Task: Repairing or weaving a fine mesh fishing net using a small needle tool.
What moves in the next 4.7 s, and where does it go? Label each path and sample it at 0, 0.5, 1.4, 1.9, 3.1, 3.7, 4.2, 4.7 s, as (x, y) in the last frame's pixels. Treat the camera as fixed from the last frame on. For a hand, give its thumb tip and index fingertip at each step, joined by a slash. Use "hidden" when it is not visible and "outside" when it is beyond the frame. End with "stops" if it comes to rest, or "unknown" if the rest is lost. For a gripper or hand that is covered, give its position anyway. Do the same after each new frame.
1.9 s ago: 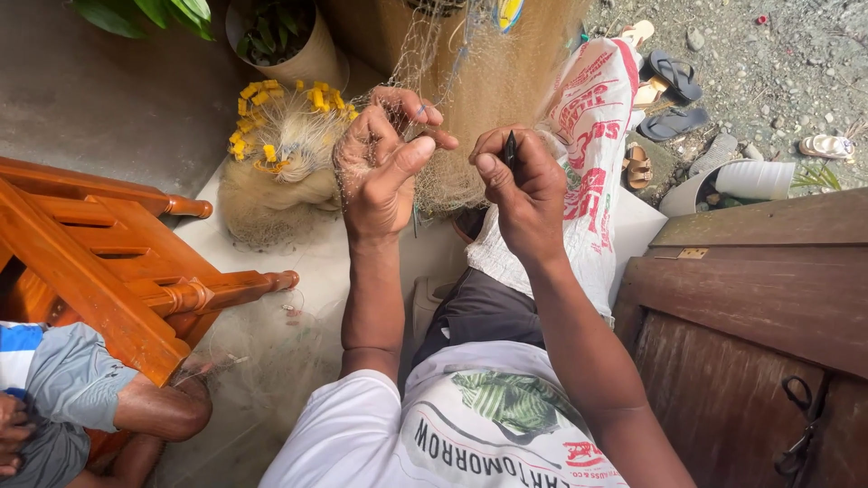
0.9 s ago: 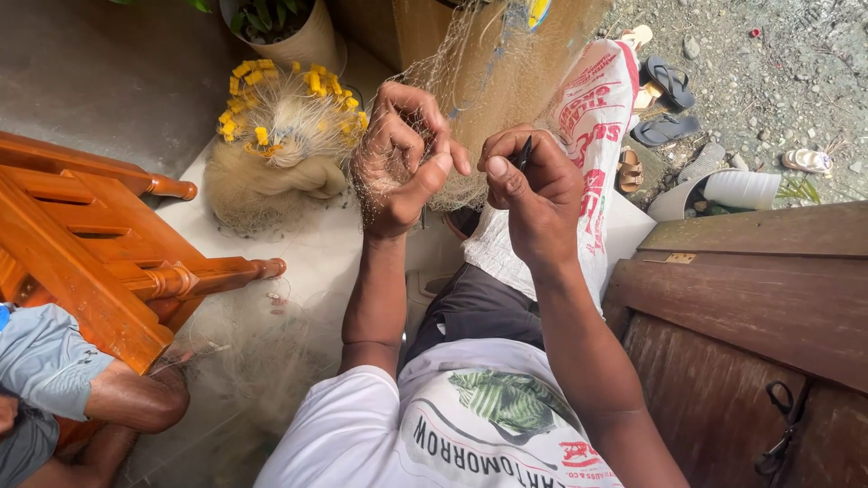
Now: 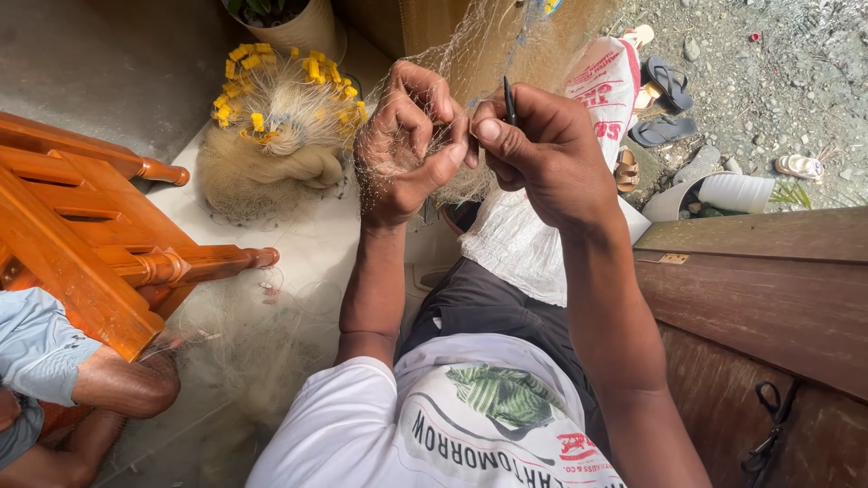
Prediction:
small dark netting needle: (509, 103) (498, 102) (513, 103) (574, 190) (511, 135) (472, 138) stops
fine mesh fishing net: (458, 92) (455, 93) (455, 92) (470, 95) (465, 100) (432, 101) stops
left hand: (458, 153)/(418, 154) (453, 154)/(411, 160) (446, 150)/(407, 151) (447, 150)/(413, 151) (425, 132)/(401, 149) (418, 141)/(397, 146) stops
right hand: (486, 128)/(483, 133) (482, 135)/(489, 136) (500, 131)/(488, 134) (553, 215)/(565, 183) (521, 143)/(510, 124) (474, 151)/(468, 130) (477, 152)/(471, 134) (477, 154)/(473, 135)

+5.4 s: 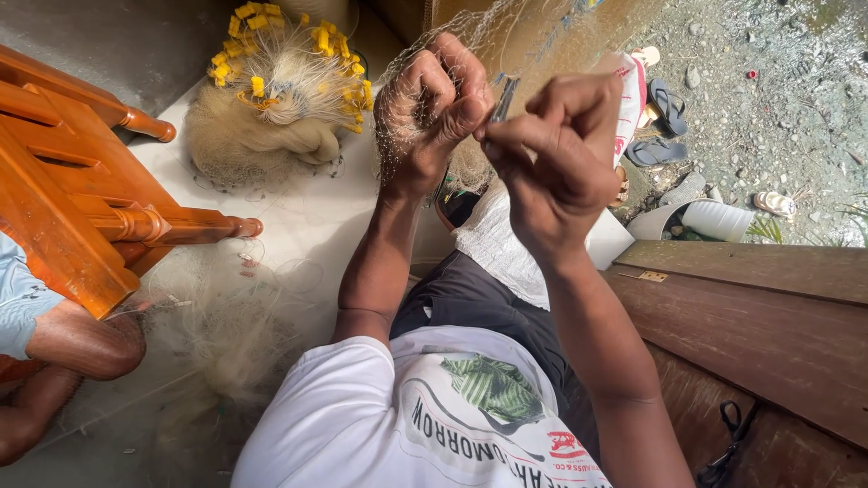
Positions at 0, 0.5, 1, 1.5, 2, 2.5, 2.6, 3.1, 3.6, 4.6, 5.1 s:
small dark netting needle: (503, 102) (521, 107) (538, 111) (501, 127) (510, 135) (723, 216) (700, 202) (632, 161) (650, 230) (555, 141) (574, 144)
fine mesh fishing net: (488, 75) (498, 76) (487, 77) (485, 78) (490, 75) (497, 74) (499, 73) (502, 76) (508, 77) (517, 79) (518, 79)
left hand: (482, 109)/(443, 122) (470, 102)/(434, 113) (468, 113)/(430, 121) (476, 111)/(436, 124) (480, 111)/(440, 124) (483, 124)/(436, 122) (483, 125)/(437, 121) (479, 124)/(429, 121) (480, 124)/(432, 123) (487, 121)/(438, 122) (495, 123)/(448, 120)
right hand: (487, 146)/(494, 134) (563, 219)/(547, 169) (508, 118)/(494, 116) (511, 129)/(514, 126) (499, 145)/(492, 121) (705, 220)/(738, 205) (670, 197)/(691, 180) (588, 164)/(617, 138) (609, 218)/(606, 198) (532, 143)/(533, 138) (545, 142)/(538, 131)

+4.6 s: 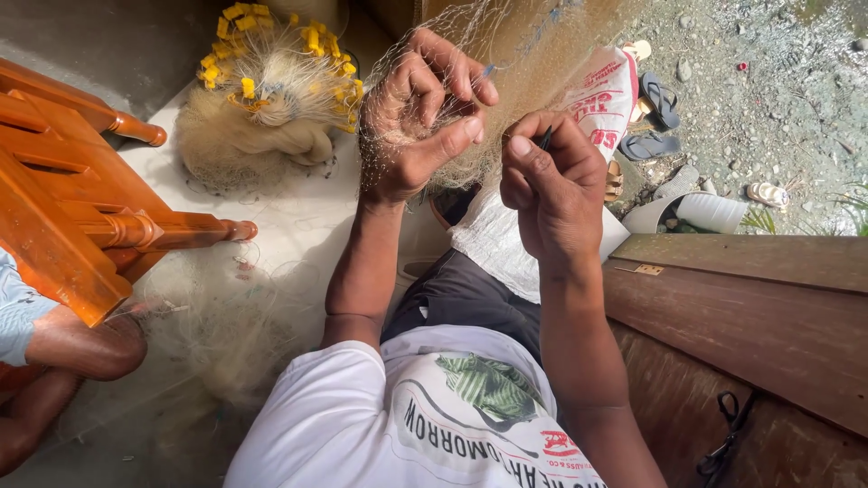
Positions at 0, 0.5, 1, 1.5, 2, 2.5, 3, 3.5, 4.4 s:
small dark netting needle: (545, 140) (565, 143) (634, 141) (659, 164) (629, 212) (575, 244) (573, 258) (676, 264) (614, 112)
fine mesh fishing net: (505, 79) (505, 78) (506, 79) (503, 80) (503, 81) (503, 83) (497, 82) (502, 89) (489, 89)
right hand: (523, 142)/(523, 137) (535, 141)/(528, 130) (599, 139)/(591, 136) (629, 159)/(620, 156) (596, 212)/(592, 200) (546, 246)/(539, 236) (550, 262)/(540, 253) (644, 259)/(638, 262) (578, 117)/(579, 131)

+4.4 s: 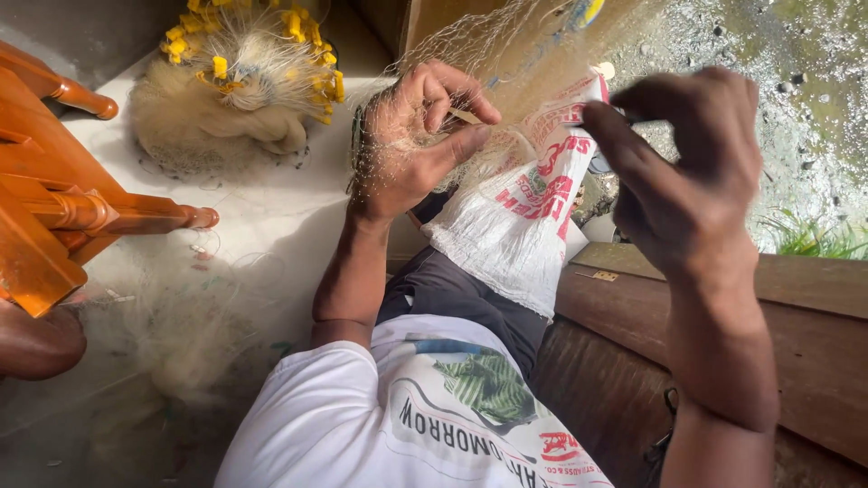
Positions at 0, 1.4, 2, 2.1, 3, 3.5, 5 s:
small dark netting needle: (627, 117) (454, 162) hidden hidden (505, 121) hidden (677, 220)
fine mesh fishing net: (505, 84) (498, 79) (491, 72) (490, 72) (504, 67) (511, 67) (502, 75)
left hand: (487, 134)/(438, 132) (450, 122)/(419, 112) (466, 121)/(412, 115) (470, 118)/(412, 120) (488, 135)/(428, 132) (489, 122)/(470, 108) (475, 121)/(430, 117)
right hand: (591, 119)/(591, 133) (432, 239)/(437, 245) (401, 345)/(390, 335) (432, 316)/(425, 297) (514, 130)/(512, 112) (558, 197)/(561, 175) (649, 228)/(642, 228)

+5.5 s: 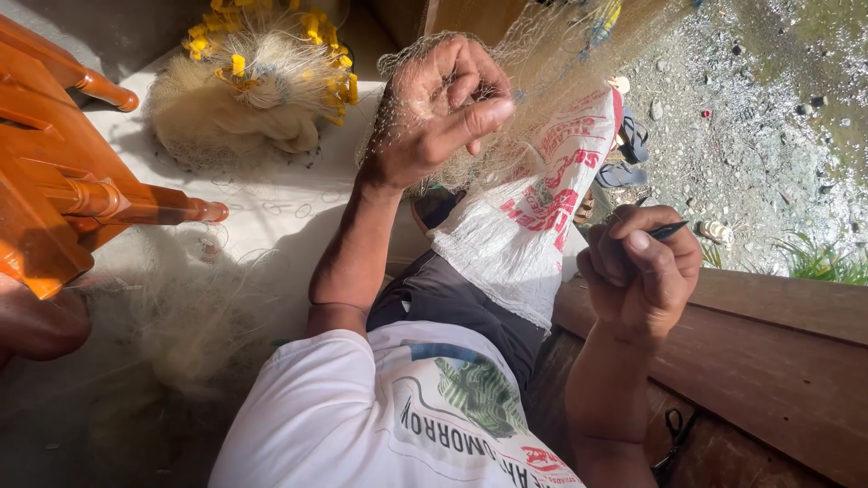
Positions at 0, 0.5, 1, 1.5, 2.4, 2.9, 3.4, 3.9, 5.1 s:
small dark netting needle: (663, 232) (611, 226) (577, 244) (553, 254) (523, 272) (551, 249) (665, 222) (620, 234) (649, 135)
fine mesh fishing net: (523, 76) (557, 75) (549, 72) (546, 71) (527, 77) (519, 77) (521, 77) (520, 79) (527, 86)
left hand: (504, 113)/(458, 106) (537, 89)/(490, 68) (531, 81)/(487, 57) (531, 82)/(486, 58) (518, 86)/(476, 61) (504, 75)/(461, 58) (505, 123)/(450, 80) (472, 86)/(504, 41) (494, 95)/(504, 85)
right hand: (637, 239)/(630, 238) (587, 234)/(579, 226) (552, 250)/(543, 243) (534, 260)/(524, 252) (506, 279)/(490, 270) (529, 253)/(519, 248) (640, 227)/(633, 231) (597, 239)/(589, 236) (597, 135)/(628, 51)

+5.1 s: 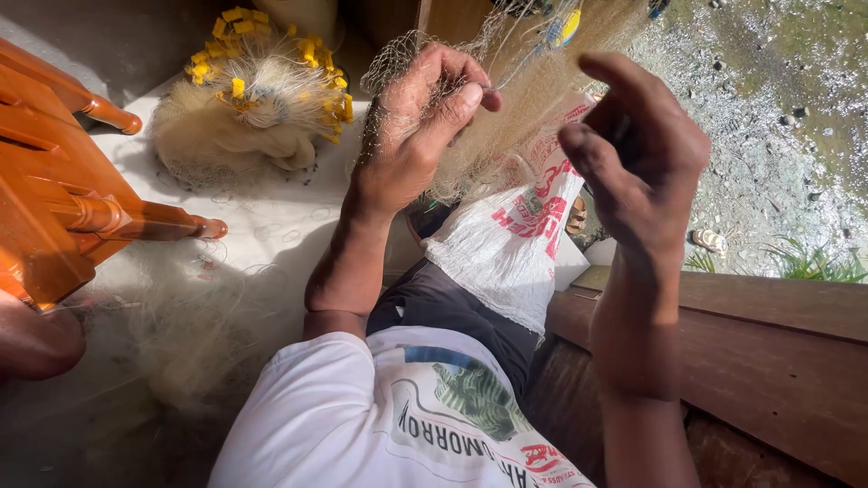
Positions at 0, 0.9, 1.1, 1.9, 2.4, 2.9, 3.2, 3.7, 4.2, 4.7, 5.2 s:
small dark netting needle: (617, 131) (552, 90) (535, 81) (569, 96) (654, 202) (653, 209) (585, 267) (360, 189) (389, 143) (618, 99) (591, 151)
fine mesh fishing net: (502, 89) (471, 90) (469, 91) (485, 88) (478, 85) (487, 87) (494, 83) (514, 86) (520, 89) (488, 94) (478, 93)
left hand: (471, 98)/(481, 90) (445, 71)/(454, 58) (441, 77)/(449, 65) (465, 128)/(443, 108) (459, 122)/(428, 110) (471, 142)/(437, 116) (477, 129)/(447, 113) (482, 127)/(448, 117) (444, 103)/(439, 111) (453, 98)/(434, 88) (439, 129)/(425, 104)
right hand: (569, 133)/(593, 56) (492, 96)/(491, 30) (491, 90)/(493, 88) (521, 92)/(517, 77) (628, 209)/(613, 193) (617, 210)/(615, 194) (557, 278)/(545, 269) (364, 205)/(353, 158) (395, 158)/(380, 131) (614, 114)/(591, 54) (596, 157)/(577, 121)

